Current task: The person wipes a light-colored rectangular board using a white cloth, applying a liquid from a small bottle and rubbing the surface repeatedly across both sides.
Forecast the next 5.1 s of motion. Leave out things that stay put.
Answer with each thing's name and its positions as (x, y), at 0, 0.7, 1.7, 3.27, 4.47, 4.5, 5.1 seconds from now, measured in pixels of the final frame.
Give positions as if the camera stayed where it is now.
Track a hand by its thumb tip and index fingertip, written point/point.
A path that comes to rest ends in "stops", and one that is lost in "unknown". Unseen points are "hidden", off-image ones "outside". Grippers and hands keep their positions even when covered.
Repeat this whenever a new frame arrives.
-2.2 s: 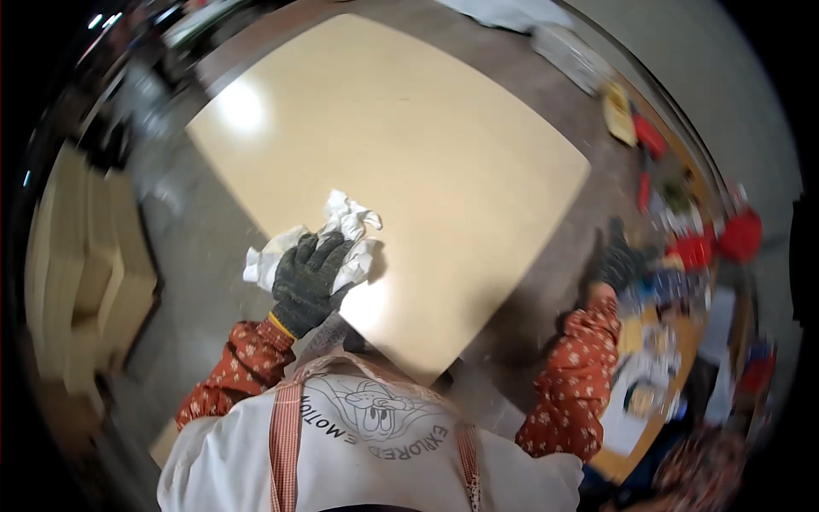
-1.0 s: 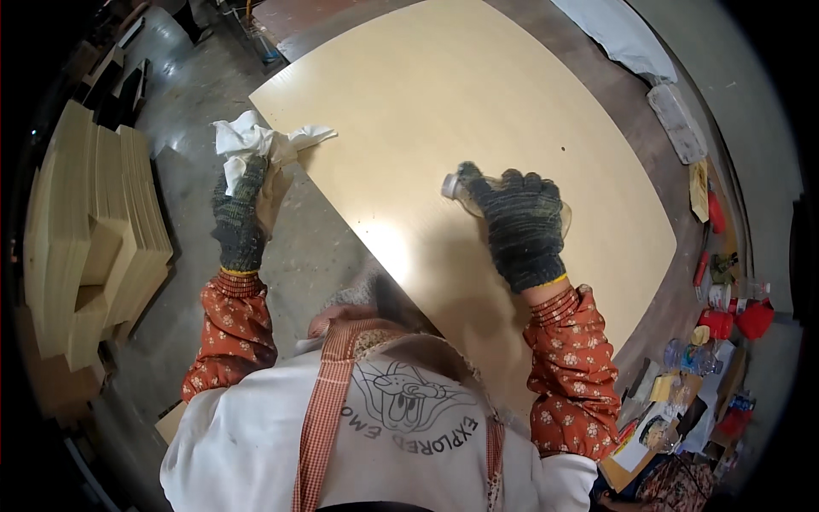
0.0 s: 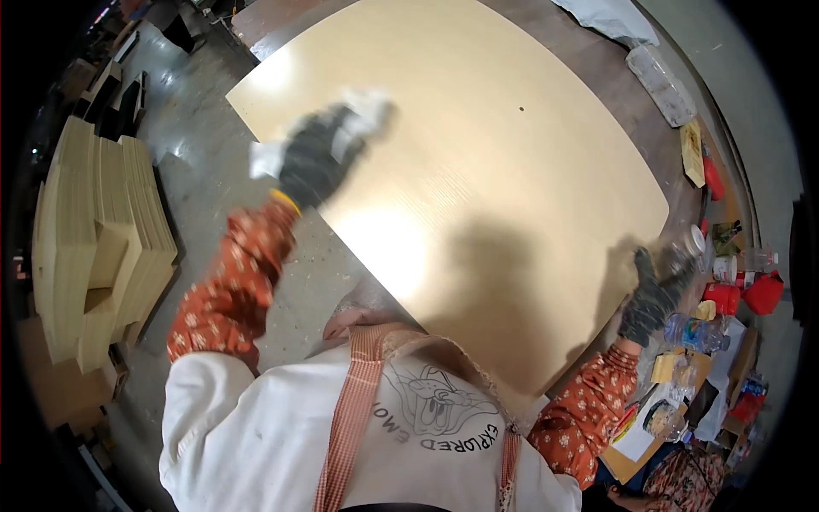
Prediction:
white wiping cloth: (339, 128) (327, 140) (428, 164) (558, 56) (336, 30) (335, 25) (296, 25)
small clear bottle of yellowish liquid: (676, 256) (665, 270) (673, 267) stops
left hand: (366, 149)/(352, 120) (369, 157)/(348, 127) (242, 85)/(242, 73) (273, 139)/(284, 140) (257, 153)/(267, 147) (256, 154)/(267, 147) (258, 138)/(267, 128)
right hand: (641, 249)/(686, 246) (678, 266)/(698, 271) (403, 194)/(425, 151) (530, 40)/(558, 36) (333, 36)/(350, 13) (328, 39)/(344, 16) (293, 44)/(300, 17)

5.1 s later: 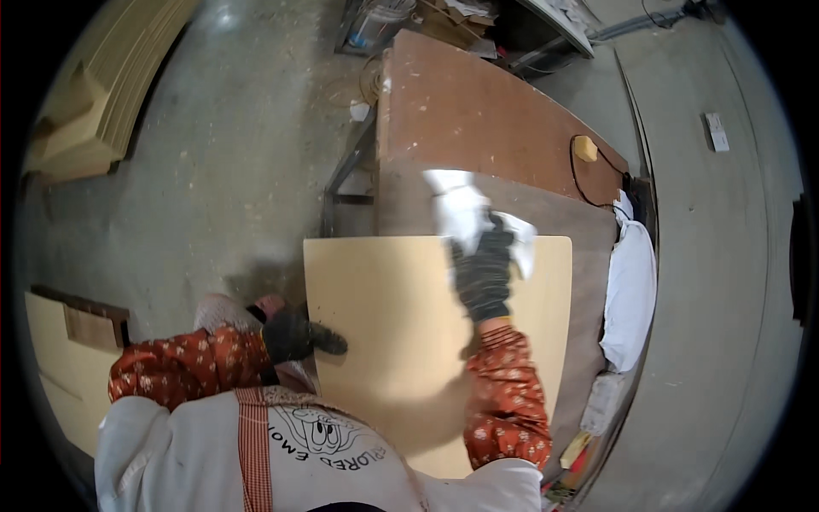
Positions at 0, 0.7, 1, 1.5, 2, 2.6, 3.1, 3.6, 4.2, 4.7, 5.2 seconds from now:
light wooden board: (435, 352) (435, 352) (435, 352) (435, 352) (435, 352) (435, 352) (435, 352) (435, 352) (408, 409) (397, 420) (410, 372)
white wiping cloth: (473, 218) (322, 206) (352, 316) (360, 502) outside outside (467, 488) (537, 436) (507, 467) outside (240, 469)
left hand: (337, 344)/(346, 316) (352, 335)/(369, 319) (298, 306)/(312, 297) (312, 170)/(333, 158) (392, 308)/(409, 303) (363, 460)/(391, 461) (355, 463)/(382, 461) (340, 487)/(347, 479) (283, 448)/(284, 429) (259, 389)/(271, 363) (235, 434)/(252, 433)
right hand: (449, 240)/(484, 208) (334, 238)/(346, 199) (315, 337)/(328, 304) (351, 504)/(369, 497) outside outside (451, 494)/(479, 496) (527, 445)/(544, 442) (490, 475)/(501, 475) outside (248, 475)/(247, 463)

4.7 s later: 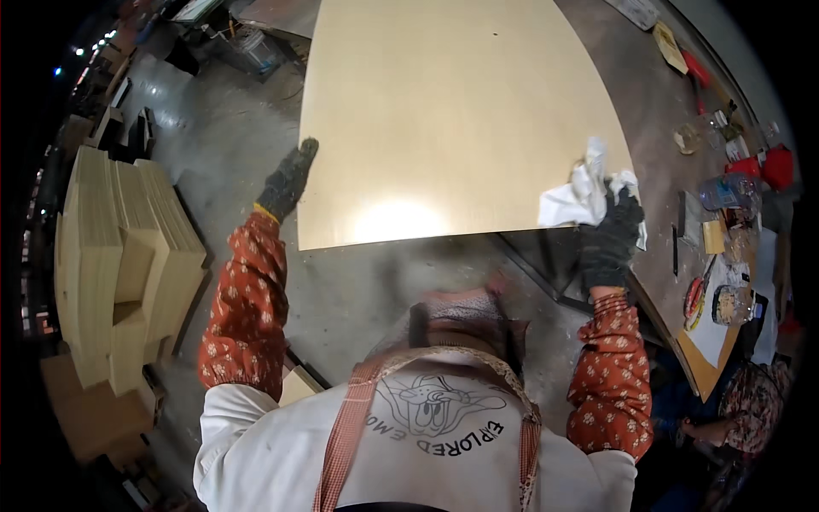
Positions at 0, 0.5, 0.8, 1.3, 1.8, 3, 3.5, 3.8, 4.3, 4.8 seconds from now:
light wooden board: (454, 115) (464, 107) (460, 104) (449, 95) (420, 99) (409, 89) (424, 74) (411, 64) outside outside
white wiping cloth: (585, 195) (316, 233) (489, 212) (522, 210) (550, 174) (564, 174) (507, 181) (475, 183) (334, 136) outside
left hand: (309, 165)/(307, 143) (326, 238)/(334, 217) (305, 224)/(327, 222) (280, 190)/(293, 183) (270, 174)/(275, 167) (253, 185)/(260, 177) (243, 181)/(258, 164) (225, 162)/(239, 146) unknown
right hand: (578, 211)/(605, 180) (338, 248)/(318, 218) (504, 227)/(506, 176) (541, 224)/(547, 189) (564, 203)/(573, 171) (580, 202)/(589, 161) (537, 204)/(539, 169) (501, 211)/(508, 176) (364, 163)/(366, 125) outside

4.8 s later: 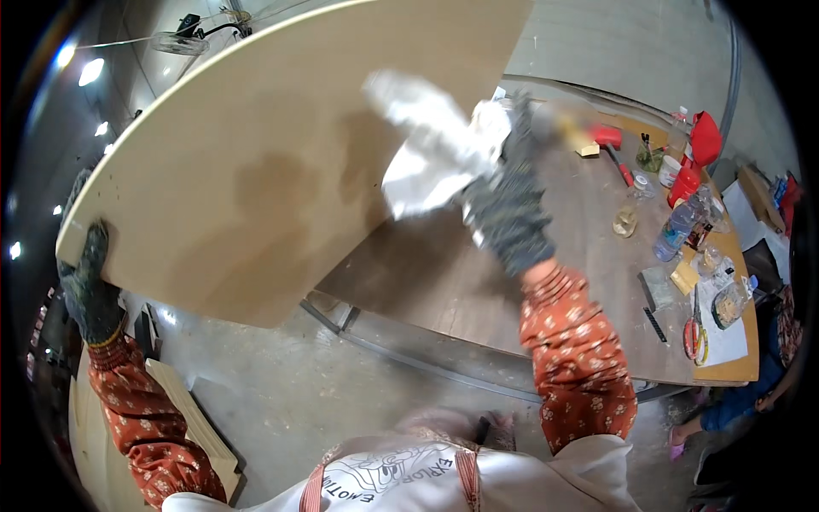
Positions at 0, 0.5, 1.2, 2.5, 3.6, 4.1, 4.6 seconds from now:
light wooden board: (288, 160) (401, 265) (416, 286) (449, 285) (471, 257) stops
white wiping cloth: (435, 147) (482, 313) (350, 389) (552, 323) (572, 261) (535, 187) (504, 200)
gray sanding block: (658, 287) (658, 287) (658, 287) (658, 287) (658, 287) (658, 287) (636, 273)
left hand: (92, 235)/(88, 202) (227, 400)/(227, 385) (282, 432)/(268, 416) (261, 281)/(255, 278) (573, 285)/(581, 259) (539, 194)/(530, 180) (509, 215)/(504, 197)
right hand: (440, 201)/(447, 152) (490, 278)/(491, 243) (377, 380)/(357, 350) (548, 348)/(575, 316) (616, 184)/(620, 178) (640, 178)/(642, 159) (642, 296)/(647, 273)

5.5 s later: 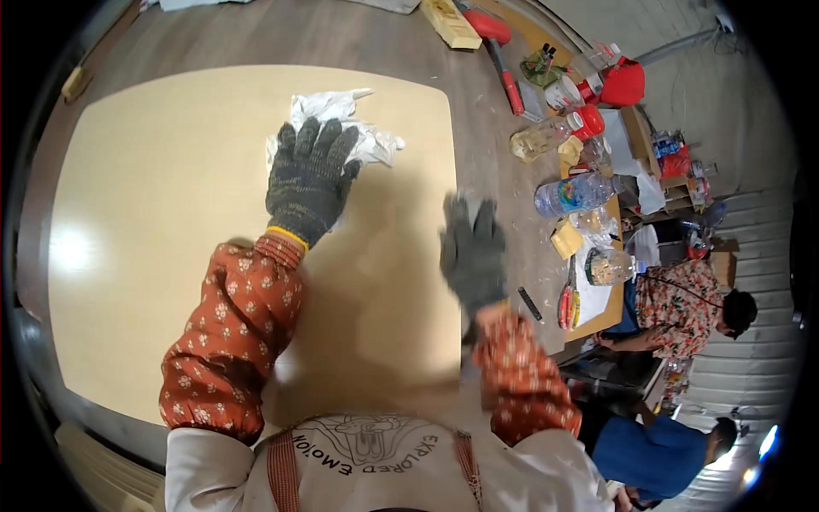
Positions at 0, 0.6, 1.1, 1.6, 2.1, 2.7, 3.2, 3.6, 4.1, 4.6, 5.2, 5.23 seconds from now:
white wiping cloth: (335, 128) (335, 130) (336, 130) (344, 131) (342, 127) (351, 145) (338, 161) (329, 134) (345, 120) (346, 126) (354, 130) (355, 130)
gray sanding block: (471, 211) (472, 201) (472, 251) (471, 302) (469, 350) (478, 346) (477, 363) (473, 314) (461, 400) (471, 424) (459, 89) (448, 86)
left hand: (347, 163)/(350, 129) (351, 167)/(349, 131) (360, 169)/(357, 134) (360, 168)/(358, 131) (351, 158)/(356, 124) (344, 156)/(349, 124) (357, 156)/(352, 123) (338, 149)/(346, 122) (340, 146)/(350, 120) (352, 160)/(355, 126) (369, 173)/(366, 138) (372, 173)/(370, 139)
right hand: (445, 232)/(454, 198) (453, 209)/(456, 175) (448, 131)/(452, 102) (452, 118)/(460, 93) (453, 346)/(457, 325) (456, 355)/(469, 323) (458, 372)/(472, 344) (455, 351)/(459, 323) (441, 412)/(468, 390) (452, 425)/(474, 408) (436, 103)/(451, 86) (432, 92)/(448, 77)

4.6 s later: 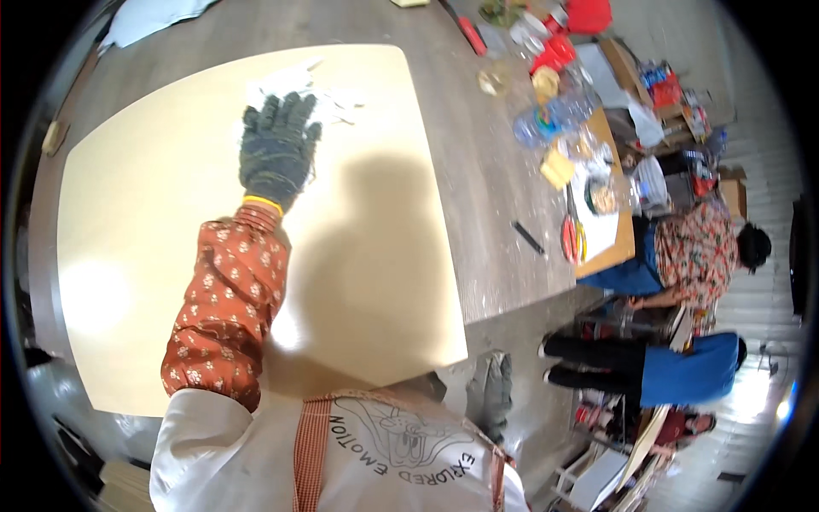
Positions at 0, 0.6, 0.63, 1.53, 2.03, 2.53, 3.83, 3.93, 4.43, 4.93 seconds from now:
light wooden board: (262, 230) (262, 230) (262, 230) (262, 230) (262, 230) (262, 230) (262, 230) (262, 230) (262, 230) (243, 170)
white wiping cloth: (305, 100) (312, 101) (313, 101) (135, 190) (106, 318) (116, 364) (121, 368) (115, 359) (107, 370) hidden
gray sanding block: (488, 374) (411, 44) (402, 44) hidden hidden hidden (79, 316) (75, 270) (89, 332) (78, 317)
left hand: (317, 129)/(313, 98) (333, 136)/(325, 106) (335, 136)/(328, 106) (153, 221)/(133, 202) (125, 365)/(110, 339) (134, 401)/(127, 387) (136, 394)/(121, 384) (133, 392)/(118, 384) (118, 382)/(106, 373) (159, 383)/(160, 372)
right hand: (468, 377)/(486, 355) (392, 62)/(404, 43) (386, 53)/(399, 35) (363, 57)/(365, 36) (148, 104)/(152, 81) (216, 75)/(215, 60) (93, 329)/(78, 330) (86, 277)/(73, 277) (106, 346)/(89, 338) (90, 323)/(78, 329)

